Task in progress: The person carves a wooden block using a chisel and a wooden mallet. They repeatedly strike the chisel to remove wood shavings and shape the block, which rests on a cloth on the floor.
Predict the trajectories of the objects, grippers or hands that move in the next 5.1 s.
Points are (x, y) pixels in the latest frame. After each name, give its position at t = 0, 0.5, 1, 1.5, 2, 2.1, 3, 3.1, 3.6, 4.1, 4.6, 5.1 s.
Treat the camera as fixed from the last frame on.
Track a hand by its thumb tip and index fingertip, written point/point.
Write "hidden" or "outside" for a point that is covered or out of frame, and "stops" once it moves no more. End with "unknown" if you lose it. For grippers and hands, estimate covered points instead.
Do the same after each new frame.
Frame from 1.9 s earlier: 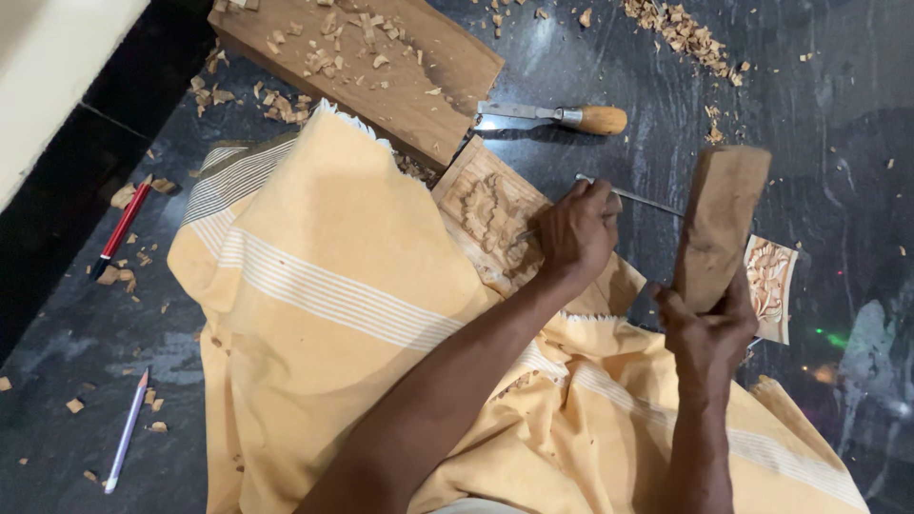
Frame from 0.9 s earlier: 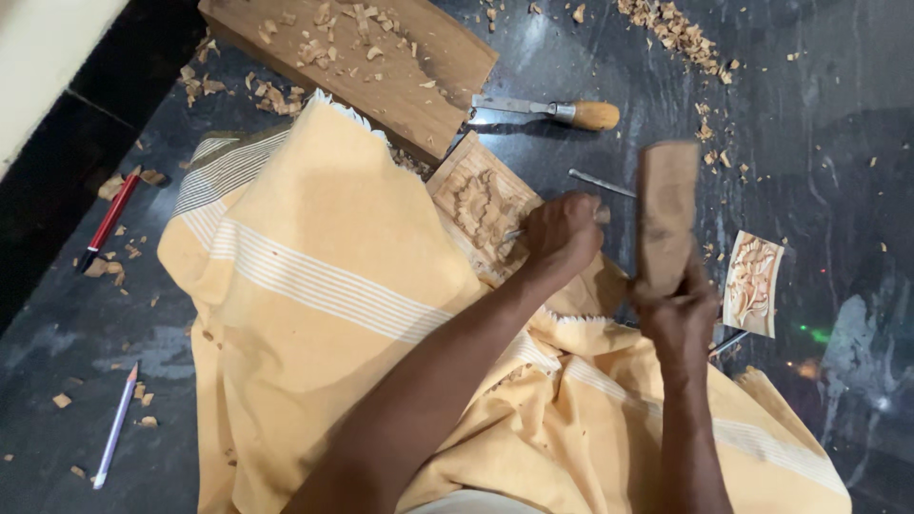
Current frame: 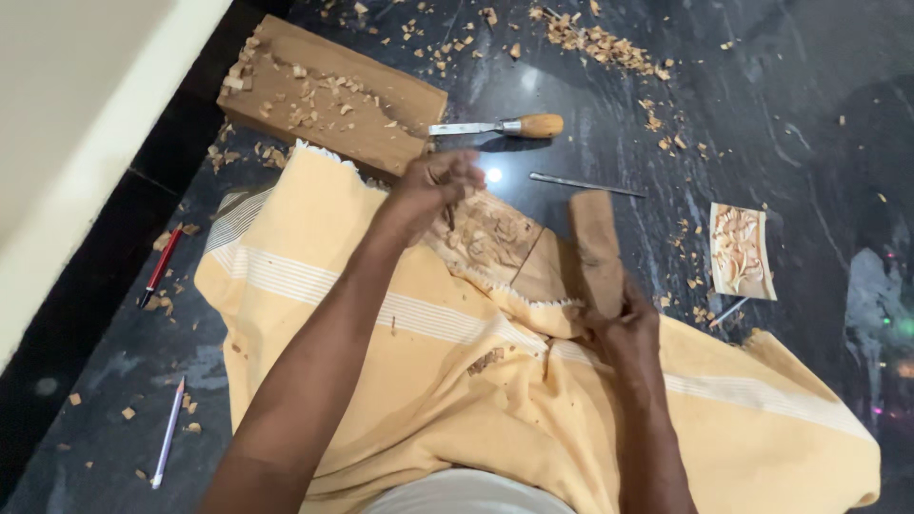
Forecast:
wooden block mallet: (598, 254) (586, 253) (579, 258) (593, 248) (620, 179) (556, 167) (630, 179) (622, 169) (525, 194) (632, 181) (600, 175) (554, 188)
small dark-handled carving chisel: (450, 188) (443, 193) (455, 199) (458, 203) (469, 214) (474, 216) (464, 208) (468, 209) (476, 215) (464, 203) (482, 203) (491, 205)
left hand: (471, 185)/(477, 154) (458, 200)/(446, 205) (474, 202)/(473, 200) (476, 212)/(465, 217) (487, 217)/(475, 224) (489, 220)/(478, 223) (480, 216)/(473, 220) (484, 215)/(476, 218) (485, 216)/(481, 208) (475, 212)/(472, 212) (492, 215)/(483, 209) (497, 218)/(488, 211)
right hand: (578, 310)/(603, 271) (576, 313)/(600, 266) (567, 316)/(597, 270) (578, 310)/(611, 260) (594, 267)/(681, 203) (569, 249)/(616, 181) (606, 259)/(691, 192) (603, 257)/(692, 189) (553, 261)/(572, 191) (605, 258)/(693, 197) (588, 257)/(664, 187) (566, 256)/(608, 193)

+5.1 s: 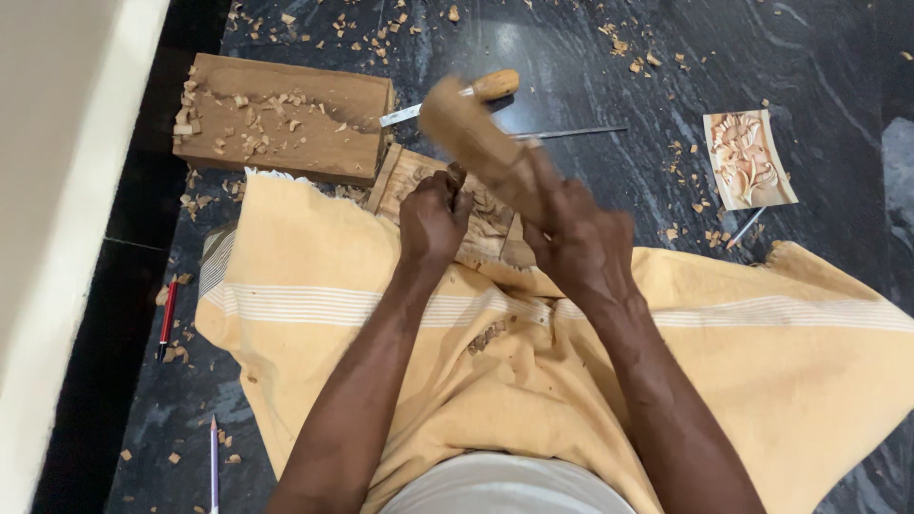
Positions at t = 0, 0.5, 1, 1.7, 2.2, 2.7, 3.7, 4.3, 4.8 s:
wooden block mallet: (486, 150) (536, 125) (519, 131) (515, 131) (512, 116) (578, 192) (559, 151) (538, 130) (490, 156)
small dark-handled carving chisel: (454, 181) (431, 181) (420, 180) (419, 183) (449, 189) (398, 149) (462, 172) (459, 171) (473, 183)
left hand: (464, 193)/(454, 188) (449, 191)/(444, 192) (442, 183)/(441, 188) (442, 185)/(441, 189) (457, 195)/(453, 190) (420, 149)/(421, 153) (467, 188)/(466, 181) (468, 189)/(461, 186) (467, 190)/(482, 175)
right hand: (527, 215)/(535, 139) (552, 212)/(593, 122) (540, 214)/(576, 125) (535, 216)/(572, 127) (533, 190)/(576, 111) (562, 249)/(576, 224) (548, 233)/(599, 148) (537, 217)/(588, 124) (532, 227)/(534, 148)

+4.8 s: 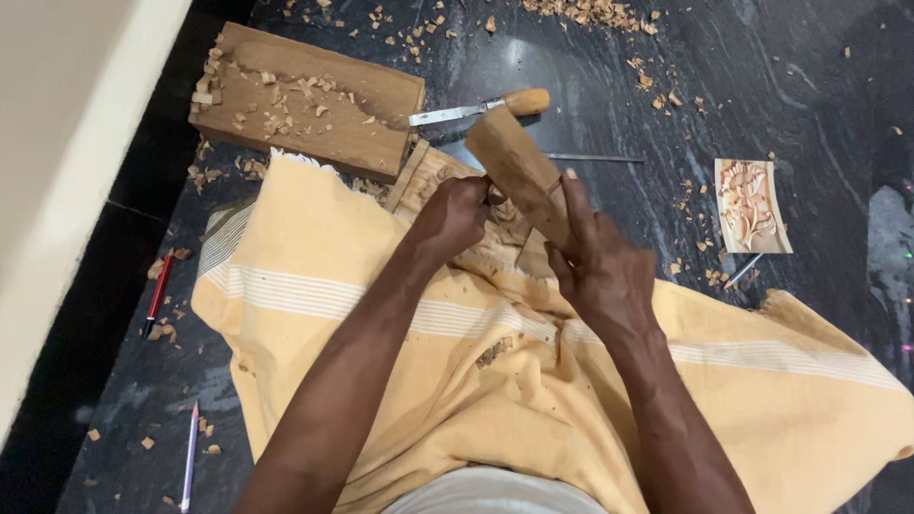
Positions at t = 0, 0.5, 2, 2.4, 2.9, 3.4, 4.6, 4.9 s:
wooden block mallet: (521, 174) (574, 169) (616, 155) (600, 150) (540, 173) (608, 163) (540, 182) (598, 206)
small dark-handled carving chisel: (490, 197) (464, 161) (471, 166) (484, 176) (486, 182) (479, 174) (496, 188) (454, 150)
left hand: (483, 203)/(500, 190) (474, 180)/(474, 174) (479, 188)/(477, 186) (490, 197)/(485, 192) (485, 198)/(485, 191) (486, 196)/(483, 192) (491, 202)/(496, 201) (466, 165)/(466, 165)
right hand: (550, 249)/(571, 173) (574, 245)/(624, 169) (600, 238)/(674, 161) (585, 236)/(664, 158) (559, 248)/(590, 172) (599, 242)/(664, 168) (565, 256)/(589, 186) (592, 275)/(643, 212)

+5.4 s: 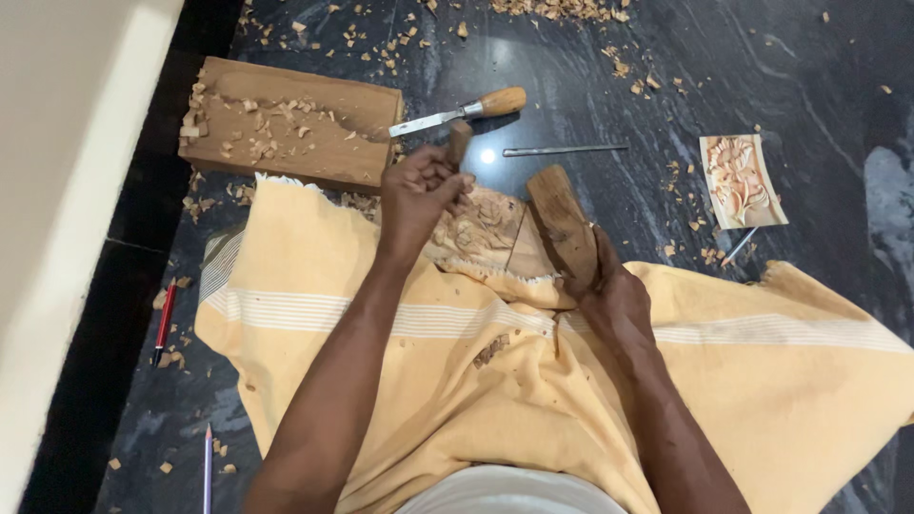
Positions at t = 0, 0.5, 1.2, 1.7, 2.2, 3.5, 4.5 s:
wooden block mallet: (564, 223) (565, 228) (564, 225) (570, 203) (520, 225) (533, 221) (580, 207)
small dark-handled carving chisel: (456, 154) (454, 183) (453, 217) (463, 216) (474, 229) (473, 220) (451, 205)
left hand: (468, 176)/(462, 163) (462, 188)/(469, 180) (466, 225)/(470, 218) (471, 228)/(476, 214) (472, 230)/(481, 220) (462, 228)/(476, 222) (466, 215)/(472, 215)
right hand: (564, 284)/(601, 227) (567, 286)/(602, 231) (566, 286)/(602, 228) (562, 272)/(627, 202) (557, 288)/(571, 223) (550, 281)/(589, 220) (577, 274)/(639, 211)

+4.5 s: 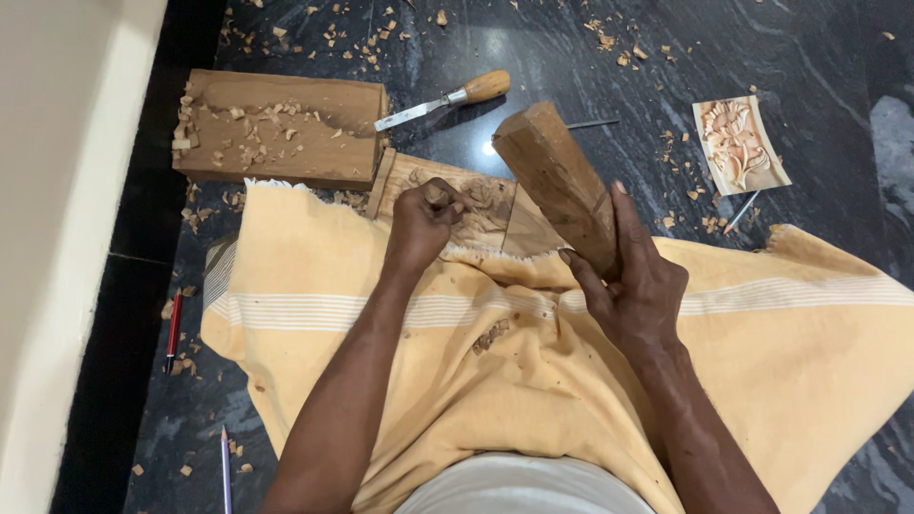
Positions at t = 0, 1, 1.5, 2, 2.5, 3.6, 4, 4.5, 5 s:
wooden block mallet: (561, 187) (506, 210) (503, 213) (579, 180) (595, 176) (592, 183) (592, 182) (434, 47) (371, 94)
small dark-handled carving chisel: (440, 197) (454, 213) (461, 219) (447, 187) (426, 153) (412, 173) (416, 191) (422, 199) (427, 188)
left hand: (456, 206)/(462, 205) (458, 217)/(465, 205) (464, 215)/(466, 208) (457, 196)/(466, 190) (438, 165)/(434, 158) (416, 165)/(411, 164) (427, 188)/(414, 184) (432, 187)/(418, 185) (434, 182)/(424, 178)
right hand: (566, 256)/(620, 186) (550, 267)/(559, 201) (552, 272)/(557, 211) (575, 254)/(641, 183) (584, 249)/(645, 183) (574, 235)/(601, 229) (573, 234)/(596, 227) (496, 111)/(507, 40) (431, 102)/(418, 60)

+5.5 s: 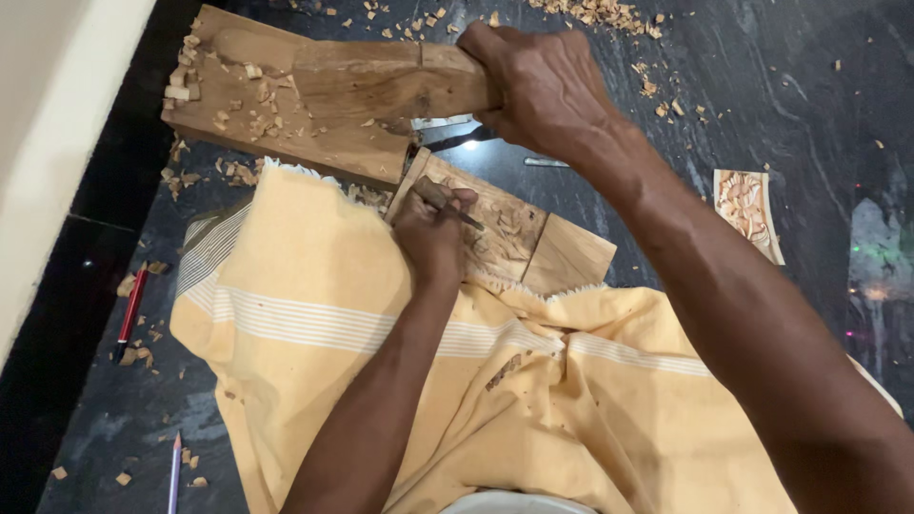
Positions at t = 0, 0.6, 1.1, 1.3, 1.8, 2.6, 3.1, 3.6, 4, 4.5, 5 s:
wooden block mallet: (396, 81) (419, 135) (404, 132) (421, 156) (439, 159) (522, 105) (669, 148) (688, 200) (581, 214) (668, 220) (665, 228)
small dark-handled carving chisel: (446, 204) (451, 202) (447, 208) (450, 211) (454, 215) (505, 212) (514, 216) (515, 232) (516, 218) (528, 150) (440, 127)
left hand: (457, 200)/(448, 198) (460, 198)/(448, 197) (462, 201)/(446, 200) (460, 201)/(448, 199) (464, 202)/(450, 200) (504, 232)/(512, 228) (511, 236)/(524, 233) (501, 246)/(524, 247) (515, 232)/(529, 229) (530, 175)/(533, 158) (454, 127)/(454, 118)
right hand: (484, 110)/(479, 54) (490, 109)/(476, 87) (481, 120)/(469, 96) (484, 112)/(468, 99) (499, 119)/(487, 99) (584, 149)/(605, 100) (651, 230)/(708, 201) (650, 262)/(706, 249) (590, 277)/(632, 245) (617, 271)/(626, 267) (619, 279)/(636, 265)

